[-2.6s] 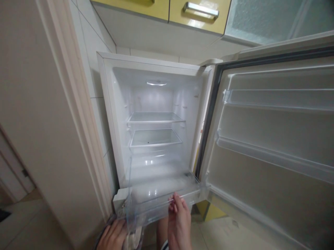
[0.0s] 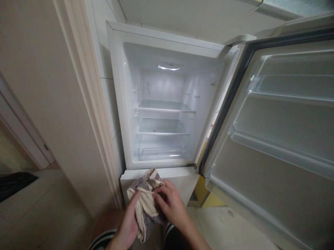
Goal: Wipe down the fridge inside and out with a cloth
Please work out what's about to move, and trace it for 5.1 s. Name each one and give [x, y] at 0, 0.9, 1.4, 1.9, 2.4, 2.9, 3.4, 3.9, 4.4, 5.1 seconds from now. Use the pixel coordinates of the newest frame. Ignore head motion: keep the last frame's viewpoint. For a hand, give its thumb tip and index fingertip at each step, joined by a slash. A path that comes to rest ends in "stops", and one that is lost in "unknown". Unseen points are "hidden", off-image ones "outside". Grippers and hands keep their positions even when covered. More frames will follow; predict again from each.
brown and cream patterned cloth: [146, 202] [134, 202] [143, 211] [172, 208] [159, 201] [159, 200] [153, 200] [161, 192] [168, 131] [151, 120]
left hand: [143, 191]/[145, 186] [122, 175]/[123, 173] [122, 194]/[127, 195] [154, 203]/[154, 200] [157, 198]/[157, 188] [140, 196]/[141, 187] [144, 194]/[141, 187] [163, 193]/[158, 181] [151, 170]/[154, 163] [149, 174]/[156, 166]
right hand: [153, 194]/[152, 195] [171, 194]/[158, 193] [173, 192]/[169, 193] [189, 179]/[189, 188] [159, 221]/[164, 190] [193, 188]/[195, 185] [147, 213]/[142, 207] [172, 208]/[174, 188] [163, 137]/[166, 129] [144, 119]/[147, 116]

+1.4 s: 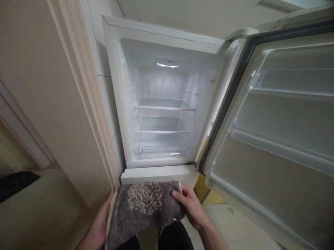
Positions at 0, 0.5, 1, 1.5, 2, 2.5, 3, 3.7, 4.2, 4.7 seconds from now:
brown and cream patterned cloth: [145, 208] [173, 204] [160, 198] [160, 198] [153, 197] [161, 190] [168, 129] [151, 119] [151, 128] [170, 117]
left hand: [123, 192]/[128, 192] [155, 200]/[155, 197] [158, 196]/[157, 186] [141, 193]/[142, 185] [144, 191]/[142, 185] [164, 190]/[158, 179] [152, 168]/[155, 161] [150, 172]/[156, 164] [149, 181]/[155, 165] [151, 169]/[153, 166]
right hand: [173, 190]/[170, 190] [189, 176]/[190, 185] [160, 218]/[165, 188] [193, 185]/[196, 182] [148, 210]/[143, 204] [173, 204]/[174, 186] [164, 135]/[166, 127] [144, 117]/[147, 114] [148, 127]/[149, 121] [167, 112]/[170, 111]

